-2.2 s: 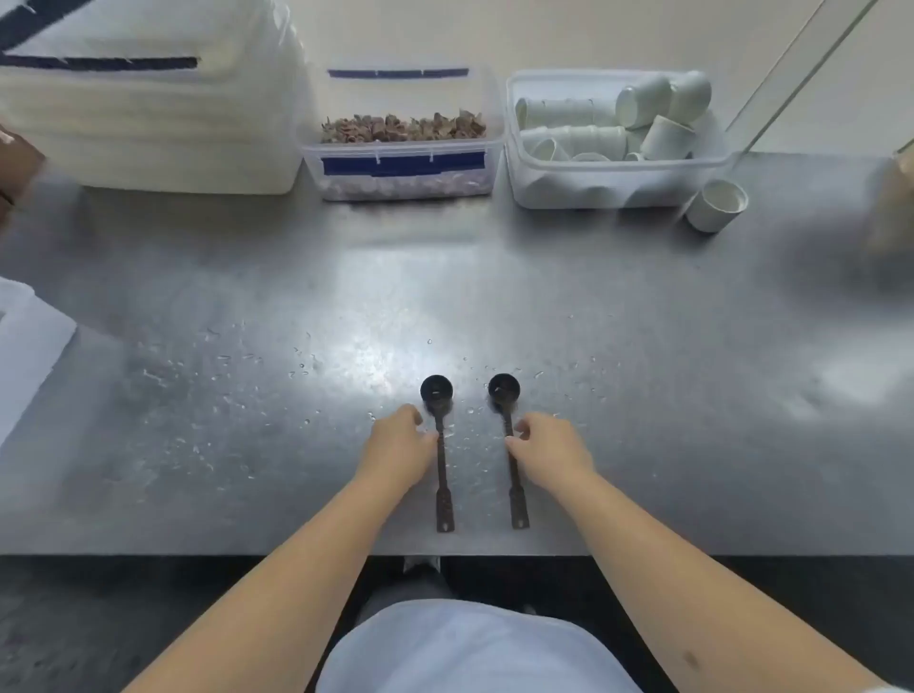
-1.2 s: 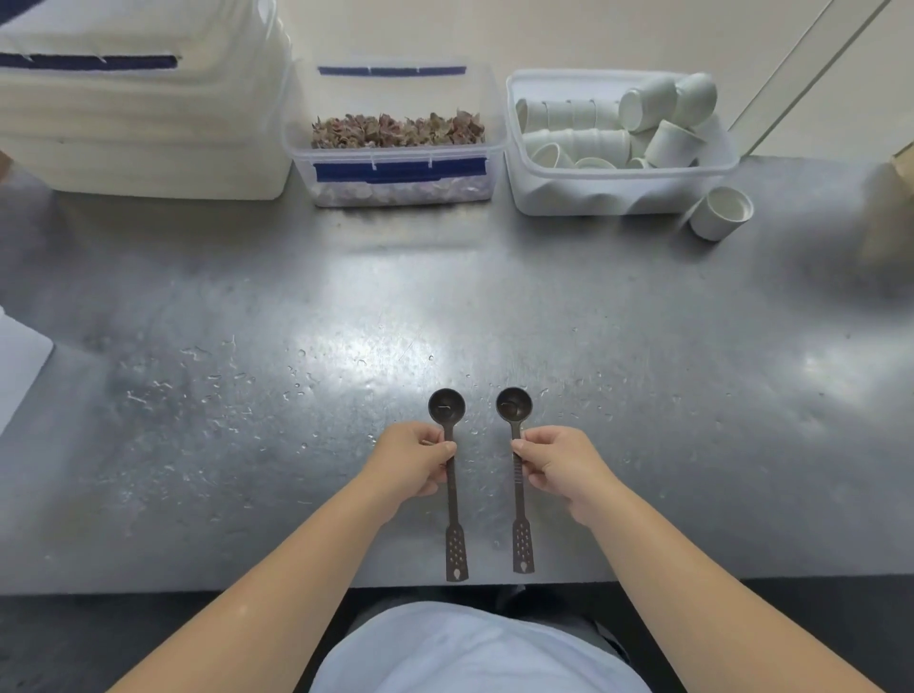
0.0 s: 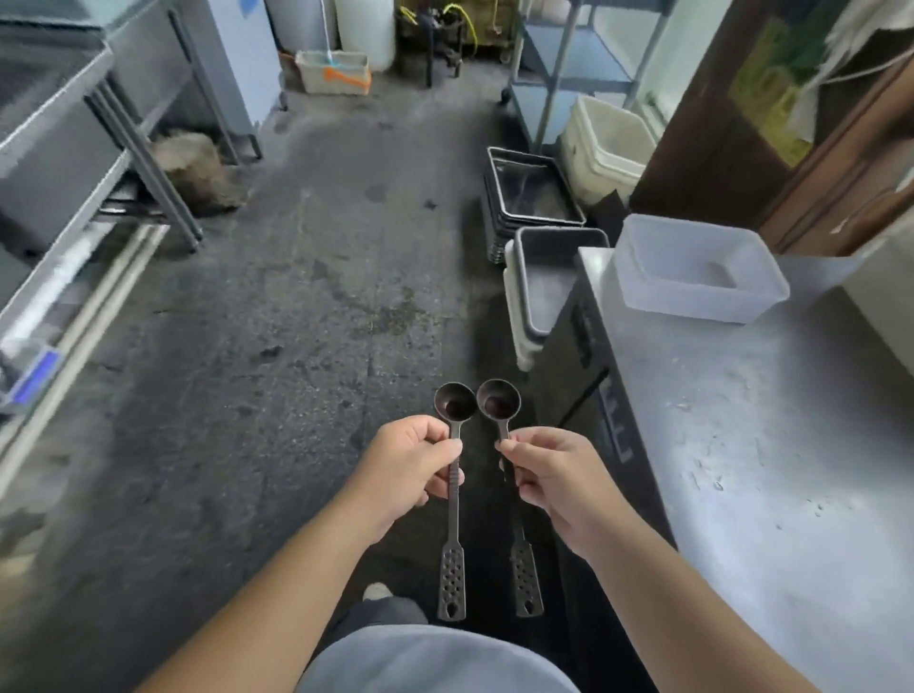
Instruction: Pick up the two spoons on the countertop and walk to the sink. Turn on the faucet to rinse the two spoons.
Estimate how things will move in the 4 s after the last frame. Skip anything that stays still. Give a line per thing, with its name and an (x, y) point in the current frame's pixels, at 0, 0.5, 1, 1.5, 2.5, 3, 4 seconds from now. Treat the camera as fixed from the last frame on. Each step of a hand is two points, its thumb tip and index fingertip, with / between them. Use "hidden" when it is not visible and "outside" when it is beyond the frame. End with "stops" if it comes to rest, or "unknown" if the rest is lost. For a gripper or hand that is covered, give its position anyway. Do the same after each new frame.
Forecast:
dark brown long-handled spoon: (454, 497) (246, 353) (162, 206) (32, 143) outside outside outside
dark brown long-handled spoon: (513, 496) (292, 333) (202, 182) (59, 113) outside outside outside
left hand: (455, 444)/(458, 457) (242, 314)/(242, 318) (145, 181)/(150, 184) (10, 125)/(16, 127) outside outside outside
right hand: (498, 446)/(498, 459) (281, 309)/(282, 311) (182, 177)/(186, 171) (41, 117)/(41, 109) outside outside outside

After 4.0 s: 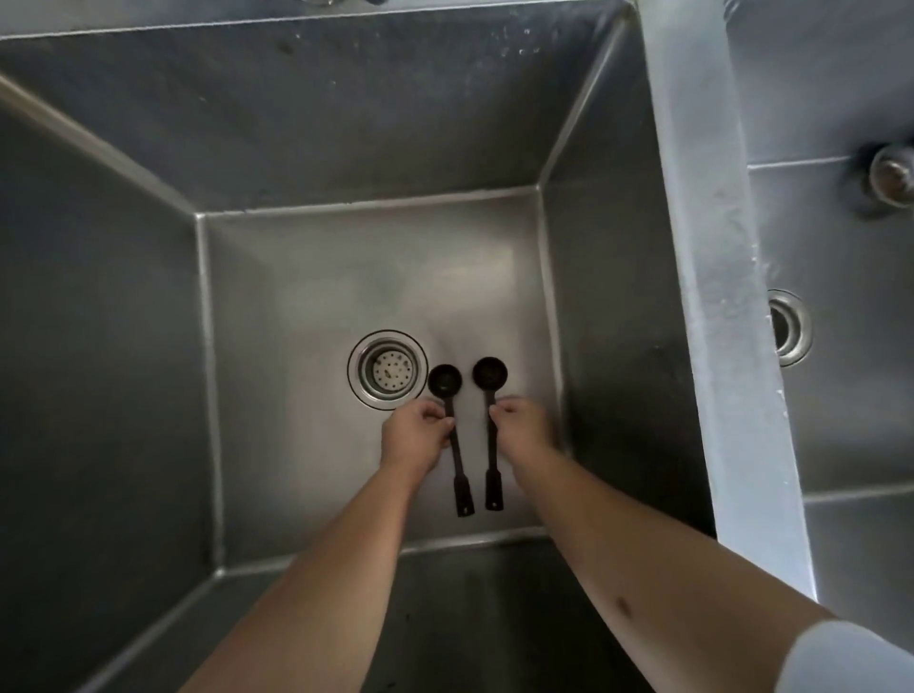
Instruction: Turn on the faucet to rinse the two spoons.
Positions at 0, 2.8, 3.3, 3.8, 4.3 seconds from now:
dark brown long-handled spoon: (454, 440) (447, 449) (447, 449) (442, 452) (429, 451)
left hand: (449, 428)/(450, 421) outside (433, 432)/(427, 418) (447, 440)/(451, 437) (419, 343)/(430, 327)
right hand: (490, 409)/(481, 414) outside (456, 437)/(456, 434) (449, 446)/(443, 448) (439, 431)/(412, 430)

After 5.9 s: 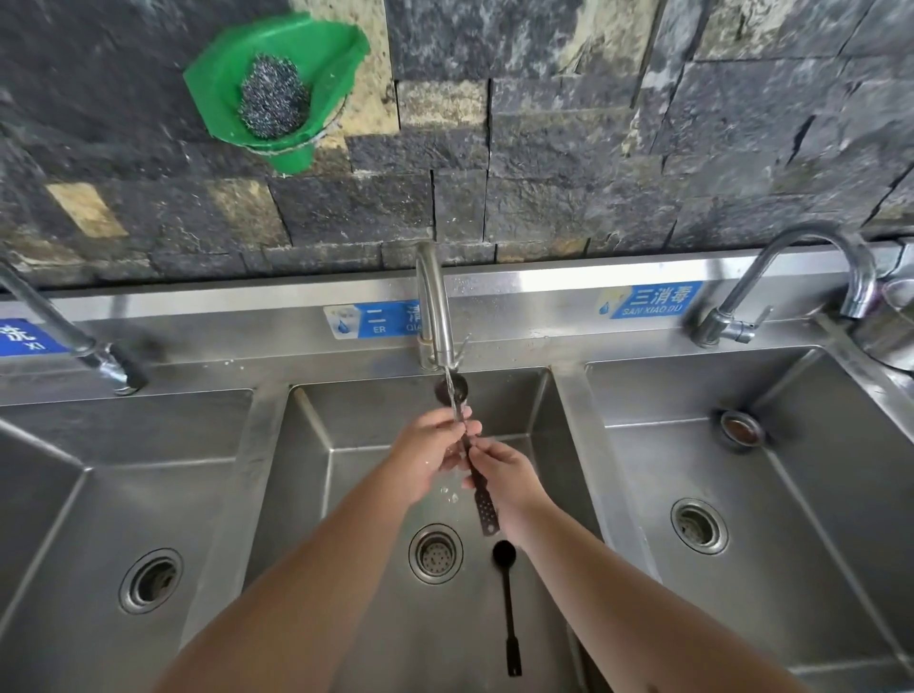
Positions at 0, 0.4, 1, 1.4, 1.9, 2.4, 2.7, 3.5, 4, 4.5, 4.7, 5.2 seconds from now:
dark brown long-handled spoon: (470, 453) (446, 409) (427, 355) (456, 437) (486, 513) (454, 406) (424, 353) (502, 538) (544, 562) (709, 536) (738, 560) (706, 605)
left hand: (462, 428)/(473, 414) (436, 387)/(451, 373) (414, 339)/(419, 316) (447, 421)/(446, 409) (465, 475)/(467, 448) (453, 403)/(459, 389) (424, 358)/(433, 344) (491, 522)/(500, 519) (543, 571)/(555, 553) (697, 528)/(708, 525) (724, 548)/(733, 555) (707, 601)/(703, 598)
right hand: (471, 454)/(456, 450) (451, 429)/(433, 415) (445, 370)/(427, 364) (467, 468)/(453, 461) (496, 536)/(477, 536) (462, 429)/(450, 421) (436, 382)/(419, 382) (514, 578)/(499, 561) (551, 603)/(547, 592) (710, 542)/(701, 541) (741, 564)/(725, 553) (713, 601)/(707, 602)

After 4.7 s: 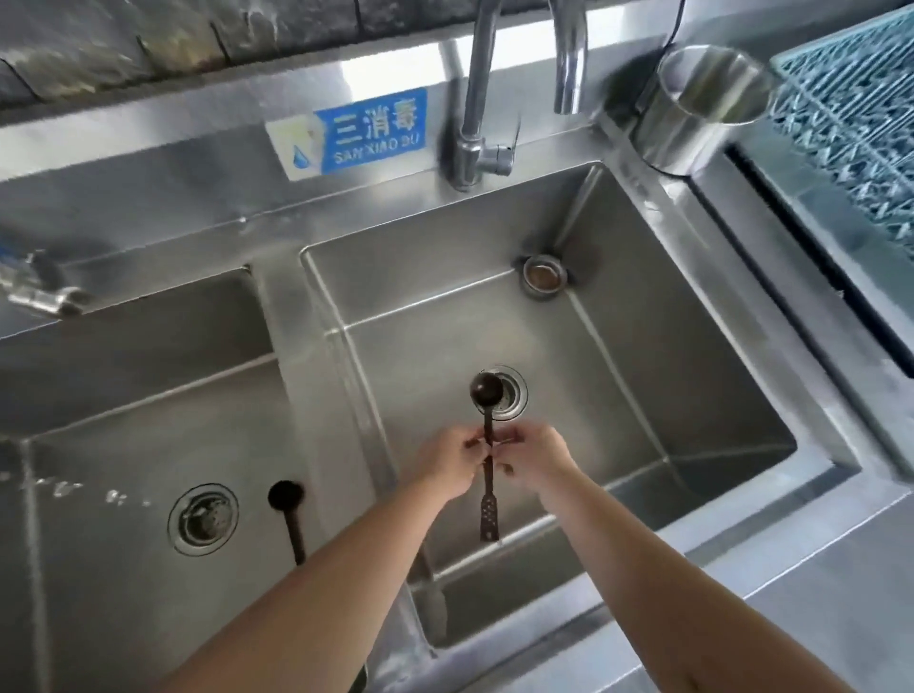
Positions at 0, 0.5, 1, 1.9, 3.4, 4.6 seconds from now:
dark brown long-handled spoon: (488, 457) (497, 479) (486, 473) stops
dark brown long-handled spoon: (296, 540) (296, 540) (296, 540) (298, 544) (171, 537) (5, 423)
left hand: (481, 443)/(493, 445) (500, 472)/(499, 469) (472, 434)/(467, 424) (267, 552)/(276, 537) (83, 498)/(76, 452) outside
right hand: (496, 456)/(482, 448) (507, 469)/(505, 469) (487, 440)/(494, 439) (267, 539)/(277, 537) (97, 534)/(70, 552) outside

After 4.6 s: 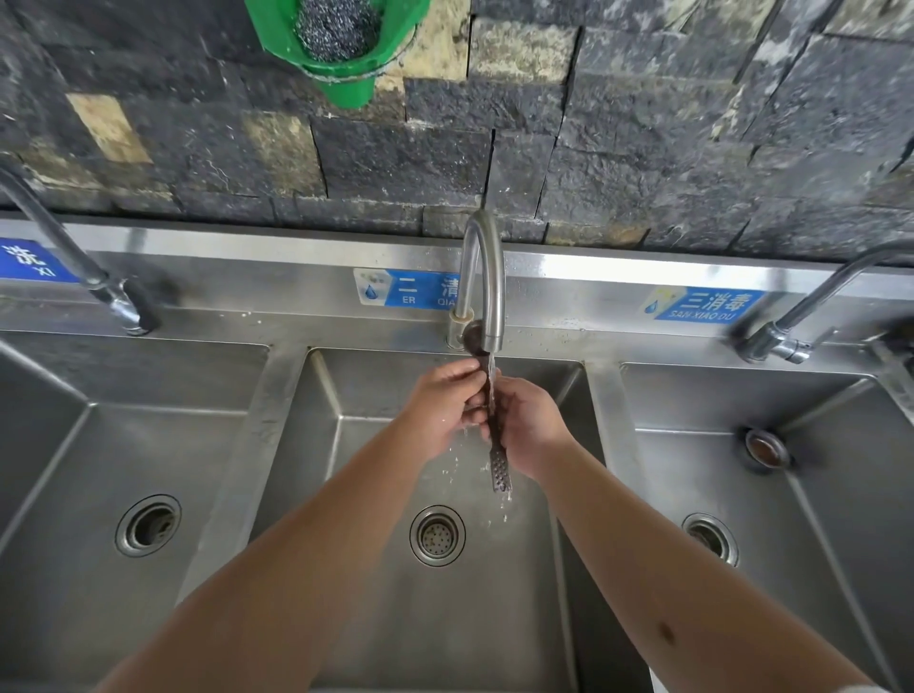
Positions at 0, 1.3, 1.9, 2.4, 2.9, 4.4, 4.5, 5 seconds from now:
dark brown long-handled spoon: (490, 412) (505, 546) (492, 411) (470, 337) (494, 539) (745, 576) (723, 572) (692, 572)
left hand: (486, 377)/(500, 376) (496, 496)/(504, 498) (490, 404)/(500, 393) (465, 332)/(475, 320) (493, 534)/(505, 534) (702, 580)/(700, 573) (687, 578)/(681, 568) (667, 578)/(662, 573)
right hand: (491, 380)/(473, 388) (499, 561)/(482, 561) (493, 424)/(479, 418) (473, 355)/(461, 354) (488, 557)/(480, 548) (712, 594)/(726, 602) (697, 593)/(706, 598) (676, 586)/(670, 594)

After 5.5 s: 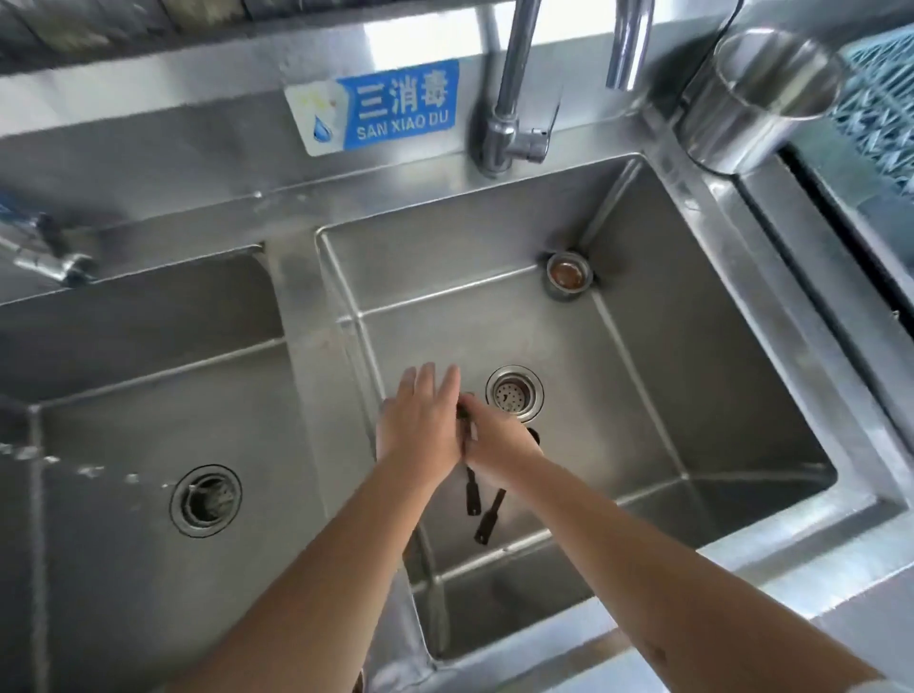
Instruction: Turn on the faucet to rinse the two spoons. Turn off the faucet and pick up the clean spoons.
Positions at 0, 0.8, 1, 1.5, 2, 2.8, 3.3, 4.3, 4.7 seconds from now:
dark brown long-handled spoon: (501, 493) (501, 493) (501, 493) (501, 493) (501, 493) (501, 493) (501, 493) (508, 481) (508, 471)
dark brown long-handled spoon: (470, 472) (470, 472) (470, 472) (470, 472) (470, 472) (470, 472) (470, 472) (473, 448) (472, 447)
left hand: (455, 417)/(449, 371) outside outside outside outside outside (80, 669)/(96, 554) (481, 450)/(464, 446) (472, 444)/(472, 446)
right hand: (464, 427)/(451, 400) outside outside (30, 325)/(35, 241) (15, 290)/(10, 261) (33, 590)/(48, 473) (140, 687)/(180, 548) (508, 483)/(507, 479) (514, 464)/(511, 464)

